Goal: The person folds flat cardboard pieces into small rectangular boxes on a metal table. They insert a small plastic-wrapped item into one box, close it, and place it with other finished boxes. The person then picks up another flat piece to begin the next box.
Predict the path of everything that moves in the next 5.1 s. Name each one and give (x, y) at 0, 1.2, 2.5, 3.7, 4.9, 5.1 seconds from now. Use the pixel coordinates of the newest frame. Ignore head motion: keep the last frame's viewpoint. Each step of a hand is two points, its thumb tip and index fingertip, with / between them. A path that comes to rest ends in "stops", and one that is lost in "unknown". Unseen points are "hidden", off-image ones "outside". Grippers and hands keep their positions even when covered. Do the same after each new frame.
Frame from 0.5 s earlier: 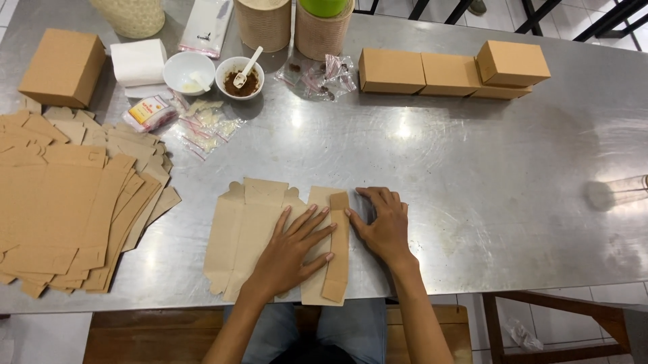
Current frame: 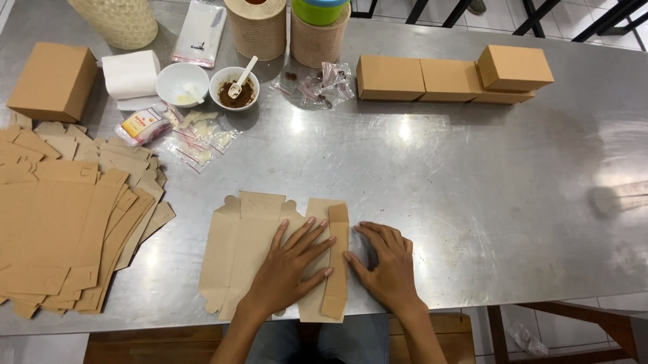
flat die-cut cardboard box blank: (273, 257) (272, 256) (268, 265) (252, 276) (255, 284) (226, 285)
left hand: (331, 269)/(337, 237) (330, 269)/(337, 237) (332, 288)/(330, 240) (308, 281)/(303, 241) (280, 322)/(302, 290) (208, 277)/(252, 252)
right hand: (346, 254)/(354, 228) (345, 246)/(358, 212) (334, 278)/(349, 235) (318, 233)/(332, 209) (355, 283)/(350, 272) (368, 301)/(362, 317)

